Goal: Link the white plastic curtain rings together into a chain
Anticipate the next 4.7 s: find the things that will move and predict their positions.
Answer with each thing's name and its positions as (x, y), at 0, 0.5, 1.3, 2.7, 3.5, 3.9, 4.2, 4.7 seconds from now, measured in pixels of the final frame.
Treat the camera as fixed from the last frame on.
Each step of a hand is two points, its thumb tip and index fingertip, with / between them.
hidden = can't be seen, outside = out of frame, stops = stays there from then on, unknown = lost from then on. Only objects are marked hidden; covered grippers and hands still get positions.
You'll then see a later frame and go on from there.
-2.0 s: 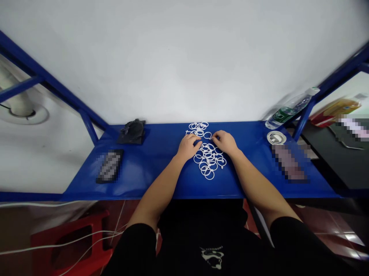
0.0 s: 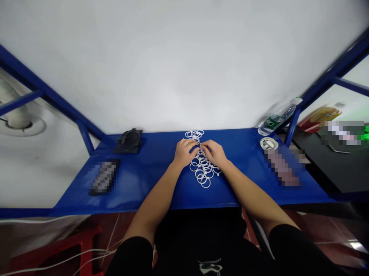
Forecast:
white plastic curtain ring: hidden (186, 144) (197, 148) (197, 148) hidden hidden hidden hidden
white plastic curtain ring: hidden hidden hidden hidden (187, 145) (188, 142) (199, 148) (199, 149)
left hand: (197, 147)/(198, 144) (188, 146)/(187, 144) (194, 148)/(197, 143) (198, 148)/(199, 149) (190, 146)/(188, 143) (191, 145)/(190, 140) (199, 152)/(201, 144) (199, 152)/(202, 146)

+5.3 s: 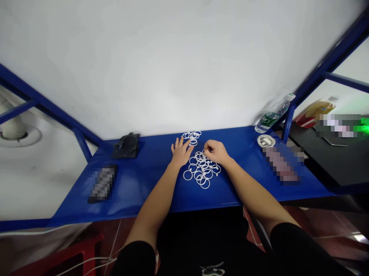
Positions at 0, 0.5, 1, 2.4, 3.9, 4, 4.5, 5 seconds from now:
left hand: (192, 146)/(191, 141) (189, 148)/(190, 147) (194, 146)/(194, 146) (191, 146)/(194, 145) (195, 149)/(195, 144) (194, 148)/(195, 146) stops
right hand: (206, 151)/(205, 152) (201, 150)/(199, 151) (200, 148)/(199, 137) (201, 145)/(197, 143) (196, 151)/(195, 150) (196, 152)/(194, 149) (197, 150)/(194, 147) (200, 138)/(197, 132)

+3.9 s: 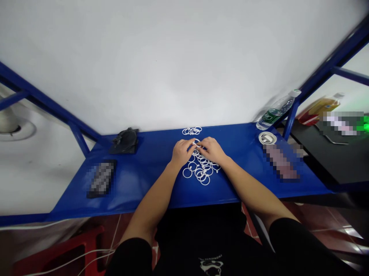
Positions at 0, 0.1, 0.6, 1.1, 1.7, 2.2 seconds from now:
small bunch of white curtain rings: (192, 131) (192, 131) (192, 131) (192, 131) (204, 135) (212, 132)
left hand: (195, 145)/(196, 140) (195, 144)/(196, 142) (195, 145)/(196, 145) (193, 145)/(195, 144) (197, 149)/(198, 148) (196, 147)/(197, 143)
right hand: (197, 148)/(195, 146) (197, 148)/(195, 146) (198, 146)/(195, 143) (201, 135)/(197, 128) (205, 139)/(204, 137) (213, 133)/(210, 135)

